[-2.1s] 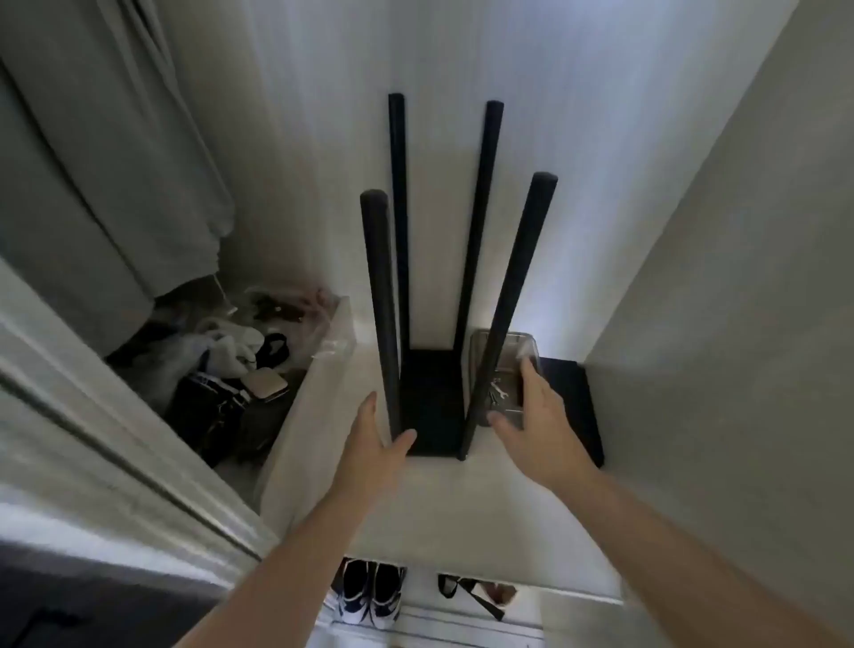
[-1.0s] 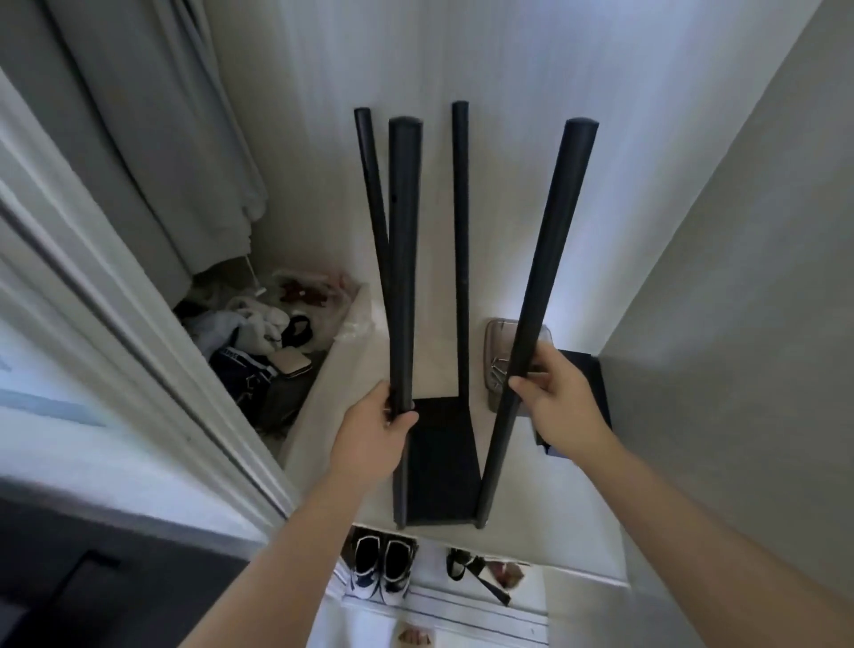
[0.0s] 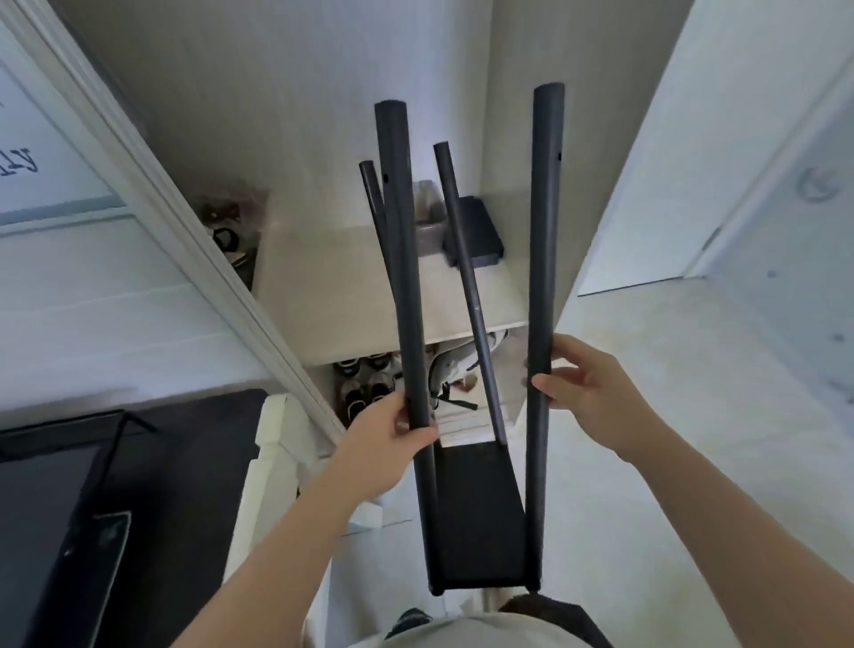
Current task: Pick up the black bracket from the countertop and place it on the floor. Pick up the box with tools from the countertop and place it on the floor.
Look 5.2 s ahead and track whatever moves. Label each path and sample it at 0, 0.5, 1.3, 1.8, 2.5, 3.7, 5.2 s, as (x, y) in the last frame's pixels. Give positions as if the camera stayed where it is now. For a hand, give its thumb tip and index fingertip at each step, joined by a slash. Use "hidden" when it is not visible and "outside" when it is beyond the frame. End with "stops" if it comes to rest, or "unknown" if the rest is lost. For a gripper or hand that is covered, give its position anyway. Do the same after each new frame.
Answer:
black four-pole bracket frame: (470, 408) (650, 632) outside outside outside outside (685, 555)
left hand: (433, 433)/(430, 421) (580, 598)/(579, 585) outside outside outside (788, 516)/(794, 516) (785, 498)/(739, 437)
right hand: (536, 380)/(523, 351) (745, 634)/(747, 598) outside outside outside outside (848, 535)/(843, 471)

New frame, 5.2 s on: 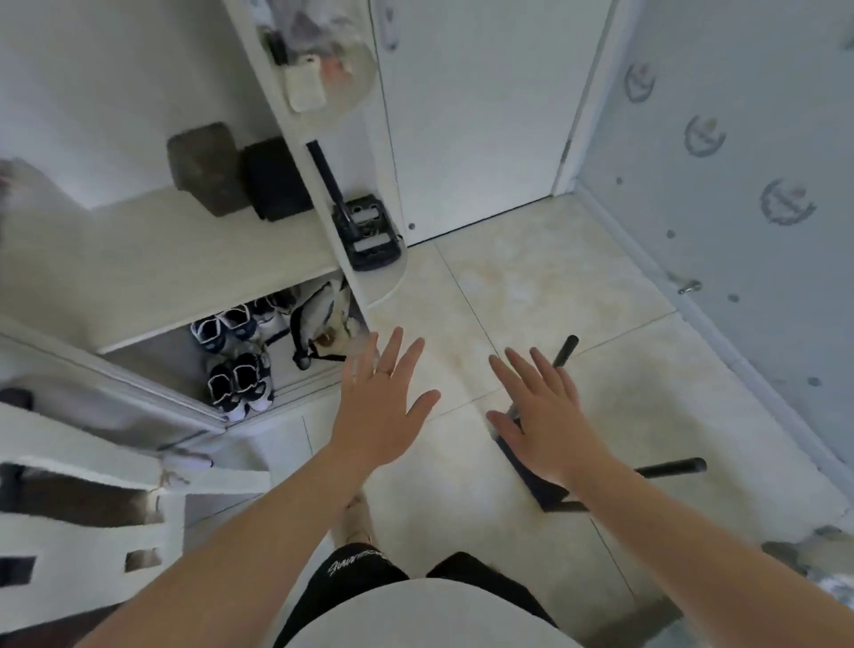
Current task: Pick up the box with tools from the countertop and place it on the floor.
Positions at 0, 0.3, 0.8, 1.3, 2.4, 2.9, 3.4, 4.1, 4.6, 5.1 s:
translucent plastic box with tools: (209, 167) (209, 167) (209, 167) (209, 167) (188, 161) (157, 200) (202, 280) (295, 375) (411, 484) outside
left hand: (434, 386)/(416, 338) (273, 353)/(251, 308) (105, 302)/(88, 272) (142, 212)/(124, 203) (168, 186)/(169, 181) (108, 218)/(110, 214) (110, 287)/(127, 278) (232, 353)/(231, 341) (356, 437)/(361, 440) (506, 583)/(495, 584)
right hand: (491, 405)/(495, 349) (335, 359)/(329, 304) (156, 288)/(157, 239) (182, 192)/(192, 162) (200, 161)/(194, 155) (170, 161)/(191, 151) (216, 222)/(233, 215) (355, 379)/(351, 373) (460, 544)/(464, 533) outside

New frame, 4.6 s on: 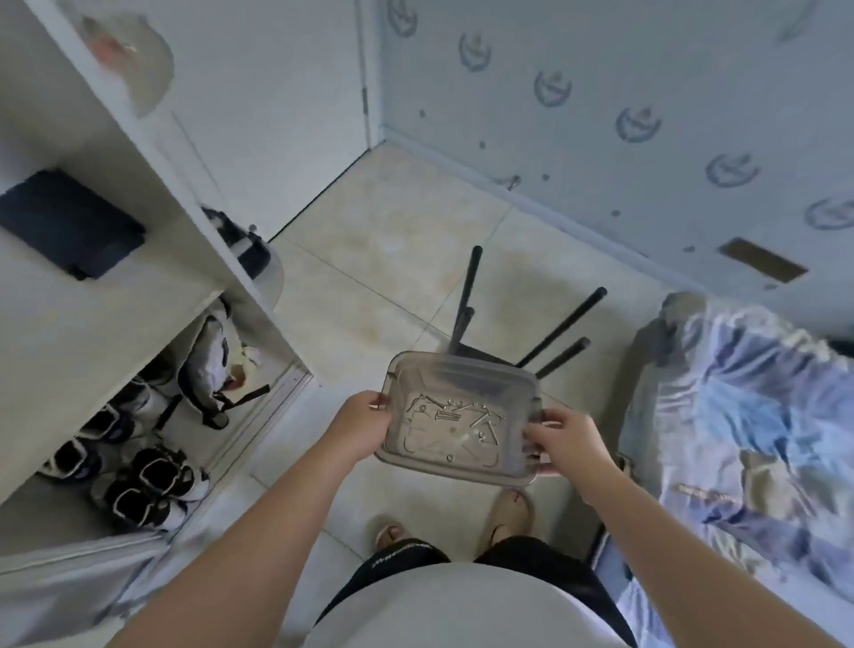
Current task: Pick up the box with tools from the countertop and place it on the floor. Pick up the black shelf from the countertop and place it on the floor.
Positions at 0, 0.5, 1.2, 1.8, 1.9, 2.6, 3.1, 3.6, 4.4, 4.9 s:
translucent plastic box with tools: (459, 417) (600, 476) (544, 462) (527, 454) stops
left hand: (390, 409)/(399, 407) (557, 448)/(548, 456) (526, 451)/(522, 451) (511, 447)/(495, 433) (517, 449)/(502, 433) (591, 430)/(566, 390) (508, 386)/(454, 341) (221, 388)/(127, 346) outside outside
right hand: (526, 433)/(524, 424) (657, 507)/(657, 512) (574, 473)/(572, 476) (551, 470)/(561, 471) (558, 473)/(568, 471) (620, 471)/(625, 424) (575, 400)/(569, 332) (342, 368)/(304, 292) (38, 269)/(2, 211) (62, 243)/(60, 208)

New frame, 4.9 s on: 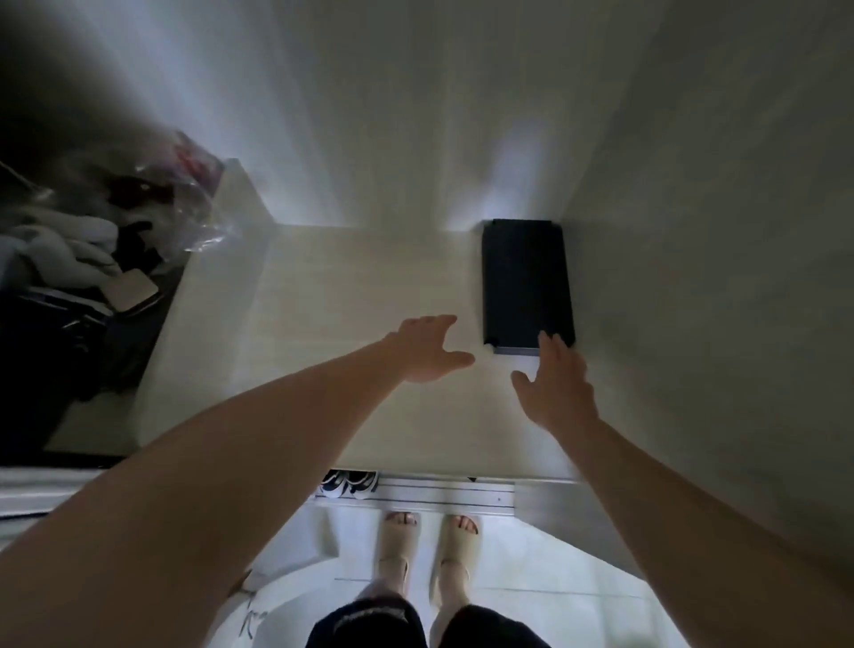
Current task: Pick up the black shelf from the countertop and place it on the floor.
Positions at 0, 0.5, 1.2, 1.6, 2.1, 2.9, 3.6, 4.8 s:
black notched shelf panel: (526, 283) (525, 284) (520, 294) (484, 338) (450, 459) outside outside outside
second black notched shelf panel: hidden hidden hidden (464, 427) (446, 611) outside outside outside
left hand: (470, 354)/(451, 311) (501, 306)/(486, 319) (499, 321)/(491, 321) (433, 368)/(442, 364) (389, 546)/(403, 526) outside outside outside
right hand: (517, 369)/(544, 329) (527, 347)/(546, 315) (519, 346)/(538, 329) (511, 380)/(536, 371) (498, 539)/(503, 516) outside outside outside

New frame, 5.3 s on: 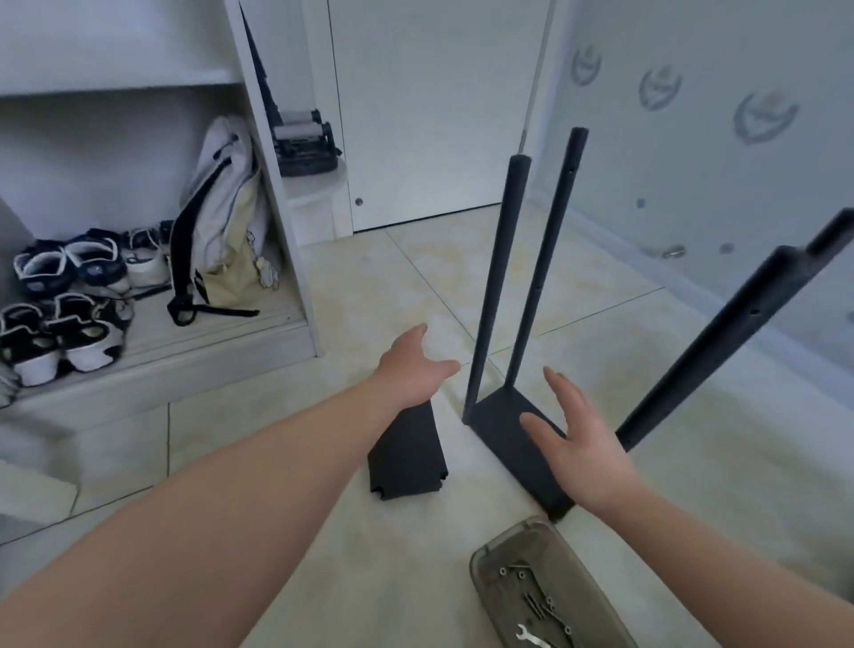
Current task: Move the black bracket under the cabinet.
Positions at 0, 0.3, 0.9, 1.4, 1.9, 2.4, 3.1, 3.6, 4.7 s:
black four-pole bracket frame: (554, 374) (554, 374) (569, 377) (521, 320) (308, 388) (207, 444) (192, 453) (191, 461) (197, 476)
left hand: (456, 359)/(421, 319) (517, 295)/(470, 253) (524, 238)/(524, 221) (449, 169)/(442, 139) outside outside outside outside (402, 479)/(376, 458)
right hand: (524, 408)/(546, 360) (654, 411)/(697, 364) (672, 339)/(682, 321) (655, 273)/(663, 249) (357, 323)/(346, 285) (246, 391)/(227, 341) (230, 374)/(218, 328) (209, 421)/(234, 364) (440, 447)/(451, 422)

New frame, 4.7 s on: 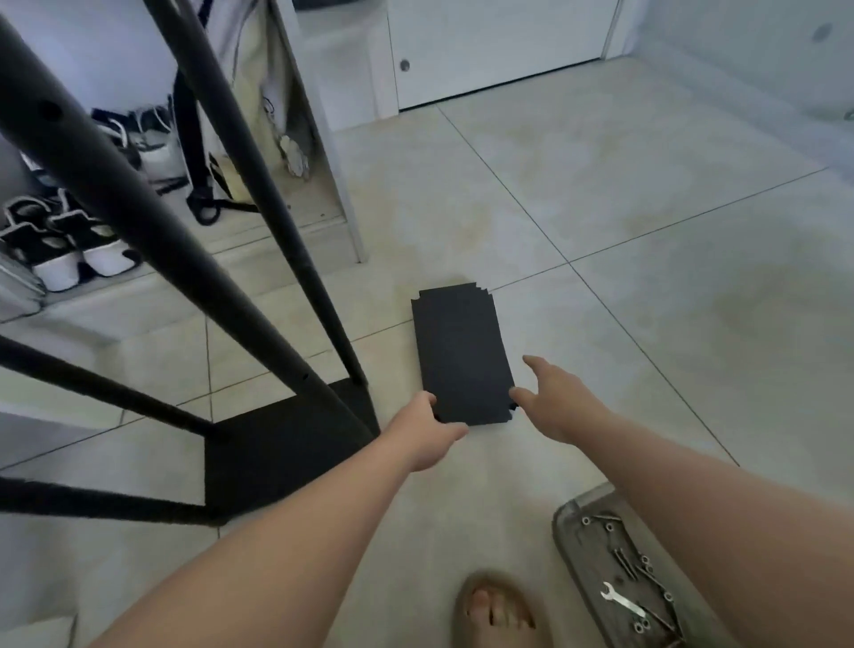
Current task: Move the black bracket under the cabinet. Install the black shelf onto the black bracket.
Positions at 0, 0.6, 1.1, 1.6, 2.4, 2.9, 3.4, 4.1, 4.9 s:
black notched shelf panel: (462, 354) (465, 352) (503, 377) (614, 415) hidden hidden outside outside outside
left hand: (465, 420)/(430, 391) (441, 394)/(426, 378) (471, 411)/(440, 387) (452, 634)/(424, 491) unknown
right hand: (514, 383)/(527, 350) (494, 377)/(495, 377) (546, 389)/(548, 399) (784, 477)/(731, 495) unknown

